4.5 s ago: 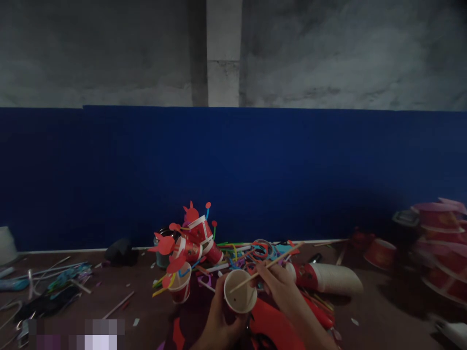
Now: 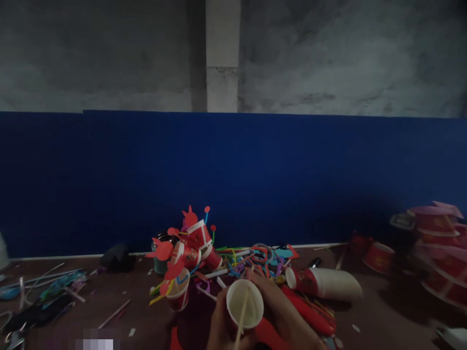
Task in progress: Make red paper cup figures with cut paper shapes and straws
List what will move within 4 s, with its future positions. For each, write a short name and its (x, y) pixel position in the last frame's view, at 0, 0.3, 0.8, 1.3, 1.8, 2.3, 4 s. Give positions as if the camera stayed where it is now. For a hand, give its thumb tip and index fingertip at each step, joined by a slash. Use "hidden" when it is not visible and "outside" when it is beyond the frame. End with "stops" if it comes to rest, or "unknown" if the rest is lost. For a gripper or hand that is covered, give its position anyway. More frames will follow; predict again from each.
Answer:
red paper cup: (244, 307) (247, 310) (238, 298) (234, 294) (228, 288) (234, 295) (235, 299)
wooden stick: (242, 316) (272, 278) (265, 271) (263, 273) (261, 275) (255, 280) (283, 296)
left hand: (255, 324)/(240, 290) (249, 323)/(234, 293) (242, 319)/(226, 284) (247, 312)/(233, 281) (234, 298)/(231, 280) (231, 297)/(232, 283) (229, 298)/(231, 290)
right hand: (245, 268)/(248, 288) (280, 255)/(285, 267) (267, 261)/(269, 269) unknown

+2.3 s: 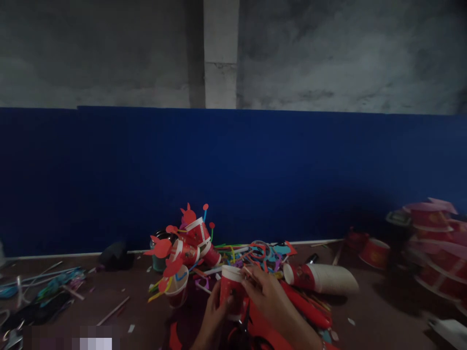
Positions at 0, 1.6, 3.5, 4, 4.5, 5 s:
red paper cup: (233, 291) (234, 295) (231, 283) (234, 290) (237, 293) (242, 297)
wooden stick: (254, 276) (281, 291) (263, 272) (263, 274) (306, 317) (306, 325)
left hand: (230, 293)/(231, 279) (228, 294)/(230, 286) (237, 298)/(223, 272) (232, 300)/(220, 275) (223, 299)/(226, 279) (233, 304)/(237, 286)
right hand: (243, 280)/(237, 277) (253, 296)/(255, 302) (245, 270)/(255, 291) (249, 273)/(256, 286) (254, 284)/(250, 291) (254, 283)/(247, 278)

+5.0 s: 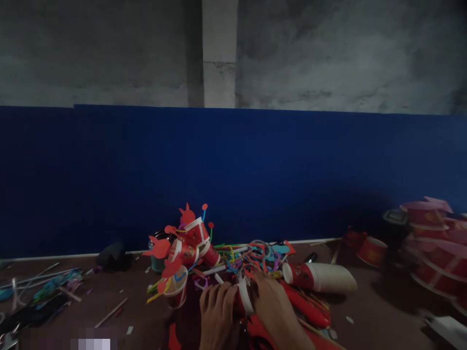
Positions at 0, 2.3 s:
red paper cup: (242, 297) (215, 281)
wooden stick: (305, 325) (280, 257)
left hand: (233, 305)/(236, 286) (218, 280)/(217, 275)
right hand: (253, 283)/(247, 278) (311, 247)/(310, 255)

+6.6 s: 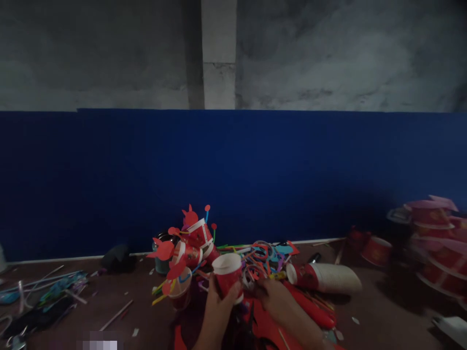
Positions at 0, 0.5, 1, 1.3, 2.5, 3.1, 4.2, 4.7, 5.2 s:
red paper cup: (228, 278) (225, 289) (222, 300) (220, 303) (213, 289) stops
wooden stick: (279, 331) (270, 322) (261, 313) (256, 308) stops
bunch of yellow and orange straws: hidden hidden hidden hidden (261, 244) (272, 247) (233, 259) (221, 257) (207, 267)
purple looped straw: hidden hidden hidden hidden (256, 267) (258, 273) (255, 265) (251, 271) (254, 279)
right hand: (256, 292)/(252, 300) (246, 307)/(236, 269) (229, 318)/(224, 285) (227, 328)/(222, 289) (257, 239)/(256, 240) (277, 225)/(281, 232) (244, 253)/(252, 257) (258, 237)/(248, 251) (265, 272)/(260, 275)

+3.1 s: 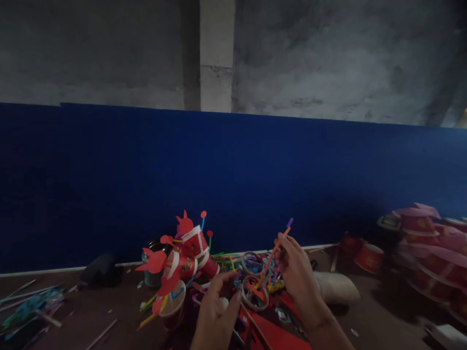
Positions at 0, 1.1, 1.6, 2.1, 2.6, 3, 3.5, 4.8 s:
bunch of yellow and orange straws: (272, 258) (232, 272) (219, 271) (204, 282) (194, 284) (193, 284) (192, 284) (214, 285)
left hand: (240, 292)/(239, 276) (219, 268)/(218, 265) (200, 262)/(198, 261) (198, 255)/(194, 250) (188, 253)/(186, 250) (186, 250)/(184, 247) (184, 252)/(184, 249) (212, 260)/(211, 259)
right hand: (278, 234)/(281, 242) (244, 265)/(252, 269) (259, 248)/(247, 263) (264, 283)/(258, 286) (229, 275)/(225, 276) (228, 275)/(225, 271) (234, 275)/(229, 272) (227, 310)/(226, 305)

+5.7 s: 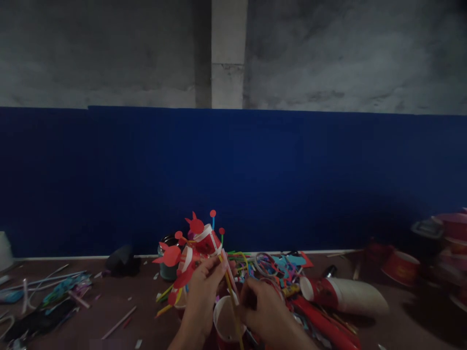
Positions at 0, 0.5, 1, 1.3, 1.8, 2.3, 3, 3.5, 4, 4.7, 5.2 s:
bunch of yellow and orange straws: (231, 290) (234, 292) (244, 306) (244, 307) (242, 307) (241, 309) (249, 286) (235, 273) (232, 272) (227, 268) (234, 273)
small roll of tape: hidden hidden hidden hidden hidden hidden hidden (258, 294) (258, 294) (250, 271) (251, 280)
left hand: (232, 261)/(229, 258) (238, 264)/(234, 263) (256, 284)/(255, 283) (257, 286)/(255, 288) (255, 287)/(251, 289) (256, 286)/(239, 260) (260, 284)/(260, 304) (245, 269)/(242, 288) (242, 264)/(240, 284) (241, 271)/(238, 269) (258, 292)/(250, 275)
right hand: (244, 309)/(242, 308) (240, 305)/(247, 313) (246, 272)/(246, 271) (247, 278)/(241, 267) (247, 280)/(239, 278) (242, 278)/(238, 282) (249, 269)/(251, 285) (261, 295)/(262, 300) (275, 279)/(270, 278) (251, 277)/(246, 278) unknown

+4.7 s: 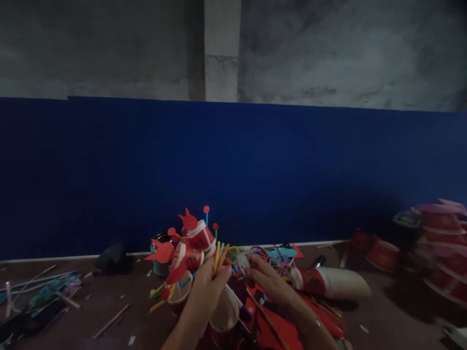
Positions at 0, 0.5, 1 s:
bunch of yellow and orange straws: (220, 262) (227, 267) (229, 268)
small roll of tape: (243, 264) (243, 273) (244, 283)
left hand: (234, 265)/(231, 263) (250, 284)/(243, 268) (243, 290)/(243, 277)

